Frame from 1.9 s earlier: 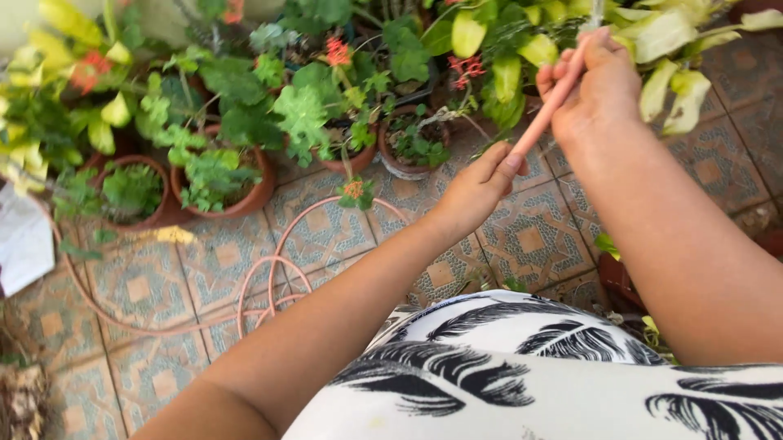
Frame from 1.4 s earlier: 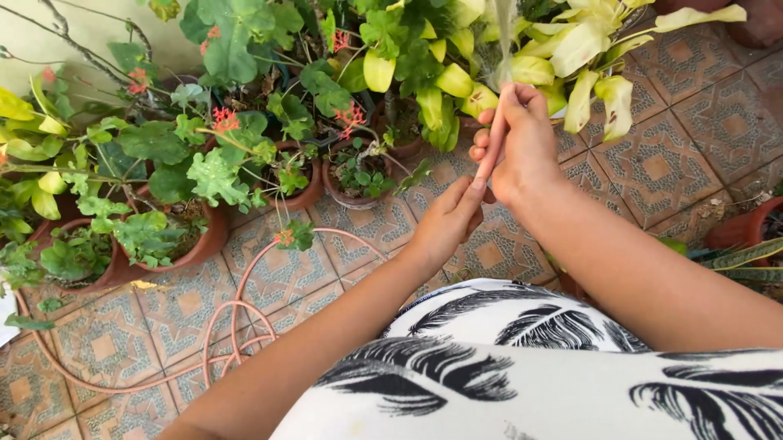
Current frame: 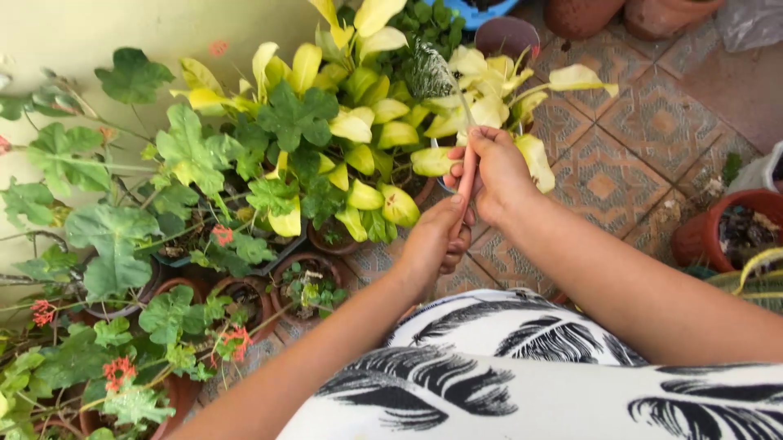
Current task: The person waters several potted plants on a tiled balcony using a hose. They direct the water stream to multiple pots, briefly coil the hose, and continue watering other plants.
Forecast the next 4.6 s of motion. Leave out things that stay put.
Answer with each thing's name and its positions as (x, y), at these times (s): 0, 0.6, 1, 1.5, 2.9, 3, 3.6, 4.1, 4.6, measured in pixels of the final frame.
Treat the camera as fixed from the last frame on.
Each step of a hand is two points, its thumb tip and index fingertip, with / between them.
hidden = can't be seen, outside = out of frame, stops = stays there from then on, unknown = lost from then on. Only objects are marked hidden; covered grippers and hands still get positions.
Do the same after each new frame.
pink garden hose: (466, 181) (471, 153) (515, 121) (526, 108) (534, 140) (535, 140) (544, 129) stops
left hand: (459, 193)/(472, 217) (468, 166)/(481, 188) (516, 135)/(528, 158) (528, 120)/(540, 144) (539, 142)/(556, 164) (542, 143)/(559, 165) (549, 140)/(567, 162) (546, 140)/(562, 161) (549, 133)/(565, 151)
right hand: (476, 132)/(474, 131) (477, 106)/(476, 107) (517, 75)/(515, 76) (521, 64)/(518, 65) (515, 107)/(514, 106) (517, 108)/(517, 107) (531, 95)/(528, 96) (530, 89)/(527, 90) (524, 89)/(521, 87)

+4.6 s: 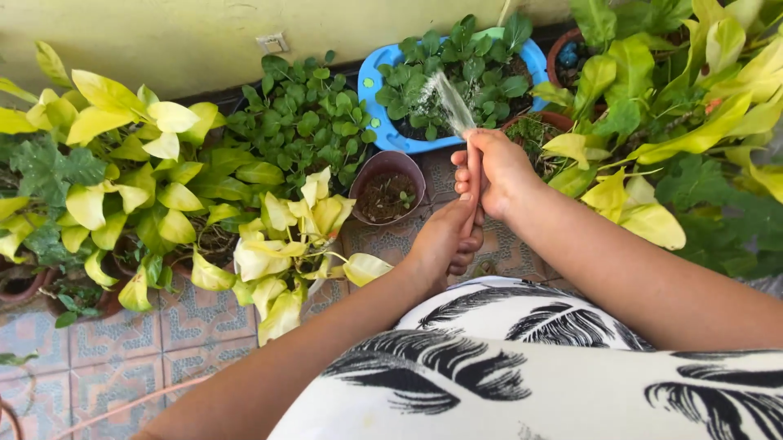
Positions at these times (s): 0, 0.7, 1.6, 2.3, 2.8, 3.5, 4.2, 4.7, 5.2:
pink garden hose: (473, 181) (481, 172) (487, 178) (489, 174) (503, 175) (518, 172) (517, 169) (515, 169) (524, 166)
left hand: (469, 192)/(480, 214) (481, 187)/(491, 210) (485, 195)/(492, 221) (488, 190)/(492, 217) (502, 189)/(502, 217) (517, 186)/(515, 216) (514, 182)/(513, 213) (508, 186)/(505, 213) (515, 183)/(515, 210)
right hand: (471, 136)/(471, 133) (477, 129)/(476, 128) (489, 138)/(488, 137) (495, 133)/(498, 131) (512, 135)/(515, 131) (531, 134)/(534, 128) (529, 130)/(530, 127) (531, 137)/(531, 134) (544, 133)/(544, 129)

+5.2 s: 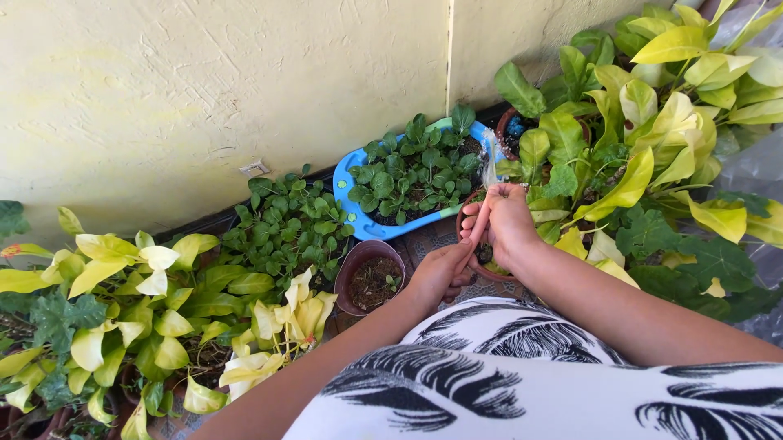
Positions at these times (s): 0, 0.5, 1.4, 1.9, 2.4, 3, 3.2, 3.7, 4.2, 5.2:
pink garden hose: (480, 222) (472, 216) (460, 219) (444, 226) (439, 236) (429, 240) (426, 240) (413, 236) (416, 234) (435, 225)
left hand: (470, 238)/(476, 262) (462, 231)/(469, 253) (450, 234)/(457, 255) (434, 241)/(441, 259) (429, 248)/(437, 268) (419, 253)/(429, 274) (414, 255)/(423, 275) (404, 250)/(415, 269) (408, 245)/(416, 257) (422, 234)/(432, 245)
right hand: (494, 192)/(494, 188) (486, 182)/(486, 180) (472, 186)/(472, 183) (453, 192)/(454, 189) (448, 202)/(448, 199) (436, 209)/(436, 208) (434, 211)/(433, 210) (420, 207)/(419, 206) (421, 205)/(420, 207) (444, 198)/(443, 199)

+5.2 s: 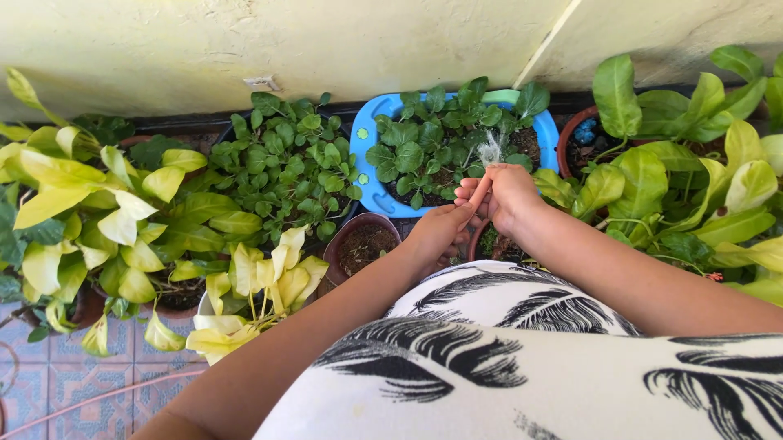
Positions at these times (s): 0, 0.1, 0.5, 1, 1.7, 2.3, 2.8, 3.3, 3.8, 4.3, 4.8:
pink garden hose: (478, 194) (472, 194) (443, 193) (437, 187) (493, 191) (511, 206) (490, 206) (452, 198) (425, 196) (418, 190) (407, 183)
left hand: (469, 204)/(474, 216) (463, 204)/(468, 217) (435, 207)/(443, 218) (429, 202)/(436, 213) (482, 202)/(485, 216) (503, 212)/(506, 228) (482, 215)/(485, 227) (441, 212)/(449, 223) (416, 210)/(427, 225) (409, 204)/(420, 217) (399, 200)/(409, 210)
right hand: (493, 166)/(490, 165) (486, 164)/(483, 164) (454, 163)/(450, 163) (447, 157)/(444, 157) (511, 163)/(507, 163) (530, 185)/(524, 184) (507, 183)/(500, 183) (463, 169)/(461, 171) (434, 167)/(435, 166) (427, 160)/(425, 160) (412, 150)/(415, 148)

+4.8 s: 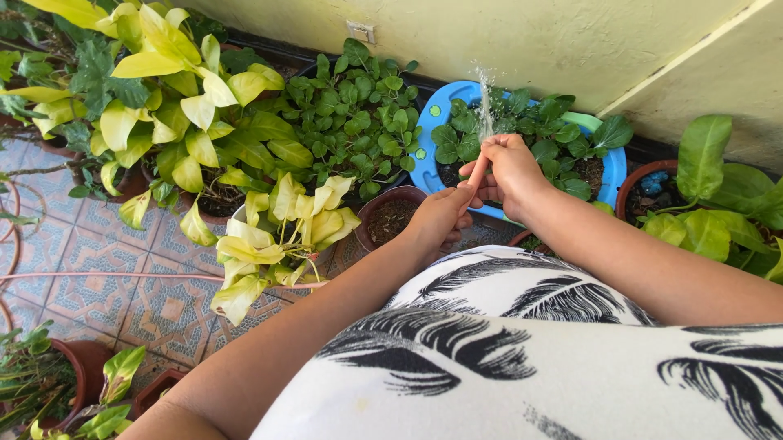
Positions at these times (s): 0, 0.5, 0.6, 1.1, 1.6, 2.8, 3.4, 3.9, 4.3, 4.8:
pink garden hose: (477, 172) (426, 176) (415, 178) (359, 192) (313, 208) (259, 244) (281, 236) (313, 219) (339, 212) (362, 217)
left hand: (471, 186)/(475, 198) (427, 190)/(439, 207) (415, 191)/(429, 209) (363, 202)/(381, 221) (317, 216)/(340, 233) (266, 247)/(292, 256) (289, 241)/(309, 250) (318, 228)/(333, 242) (339, 221)/(356, 240) (364, 226)/(378, 249)
right hand: (487, 142)/(488, 141) (426, 146)/(428, 144) (413, 148)/(415, 147) (350, 163)/(354, 161) (300, 181)/(304, 177) (234, 225)/(242, 220) (259, 215)/(267, 210) (299, 193)/(306, 191) (331, 186)/(337, 183) (357, 189)/(362, 187)

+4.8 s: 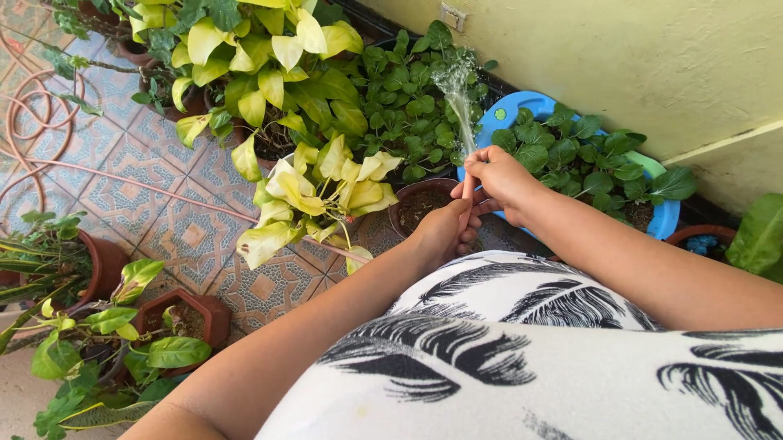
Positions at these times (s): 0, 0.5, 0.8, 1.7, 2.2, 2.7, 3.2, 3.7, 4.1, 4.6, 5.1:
pink garden hose: (467, 188) (523, 195) (579, 214) (664, 263) (710, 298) (721, 307) (729, 313) (746, 317) (750, 319) (740, 317) (720, 328)
left hand: (470, 196)/(479, 221) (524, 201)/(528, 226) (580, 221)/(580, 245) (655, 268)/(642, 292) (707, 302)/(683, 323) (723, 312)/(695, 332) (723, 317)/(701, 337) (740, 320)/(715, 339) (743, 321)/(719, 341) (731, 318)/(707, 338) (712, 327)/(685, 345)
right hand: (469, 160)/(471, 161) (529, 169)/(529, 170) (590, 190)/(587, 190) (694, 242)/(687, 242) (744, 282)/(735, 281) (755, 292)/(746, 291) (766, 301)/(758, 299) outside/(773, 305) outside/(775, 306) (778, 307)/(766, 306) (755, 321)/(749, 320)

